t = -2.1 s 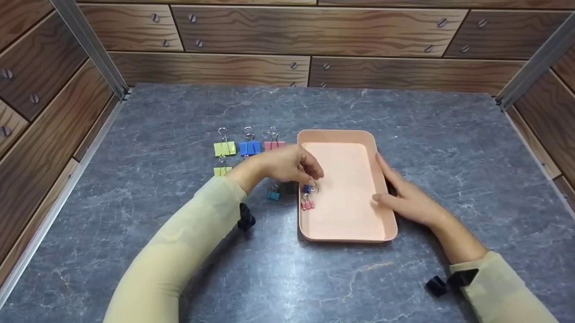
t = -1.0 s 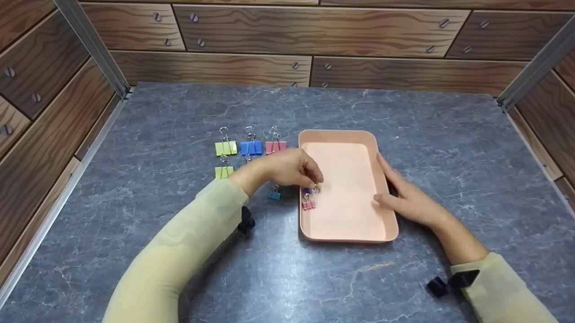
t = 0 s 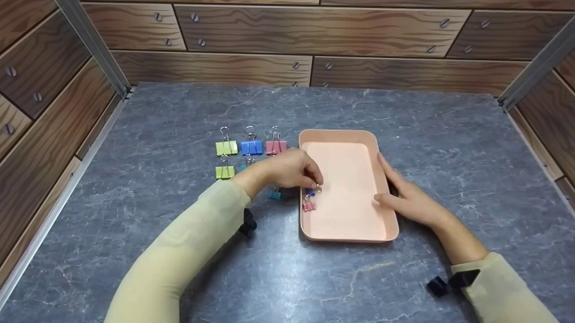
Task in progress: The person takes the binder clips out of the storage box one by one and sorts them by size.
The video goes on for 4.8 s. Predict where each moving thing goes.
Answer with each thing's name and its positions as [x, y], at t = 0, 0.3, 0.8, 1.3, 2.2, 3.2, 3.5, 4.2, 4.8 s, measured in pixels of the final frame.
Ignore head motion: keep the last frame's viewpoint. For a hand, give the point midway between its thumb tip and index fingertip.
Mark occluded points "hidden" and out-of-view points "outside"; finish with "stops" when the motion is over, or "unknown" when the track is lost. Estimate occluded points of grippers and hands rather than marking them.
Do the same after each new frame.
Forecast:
small blue binder clip: [311, 193] [311, 193] [312, 192] [316, 188] [310, 165] [274, 166] [266, 170] [250, 184] [247, 192]
left hand: [326, 190] [326, 190] [326, 189] [329, 184] [323, 160] [286, 161] [278, 167] [261, 179] [259, 187]

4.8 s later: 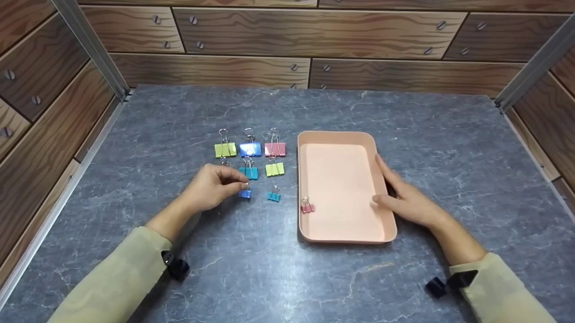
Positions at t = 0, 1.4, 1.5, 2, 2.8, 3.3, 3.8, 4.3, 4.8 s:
left hand: [258, 188] [258, 191] [257, 190] [259, 175] [321, 181] [322, 195] [320, 200] stops

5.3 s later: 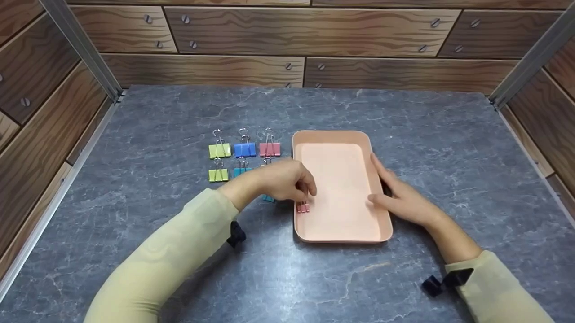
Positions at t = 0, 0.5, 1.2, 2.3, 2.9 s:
small pink binder clip: [303, 207] [306, 192] [258, 174] [218, 196] [218, 198]
left hand: [317, 201] [318, 184] [269, 170] [232, 191] [232, 193]

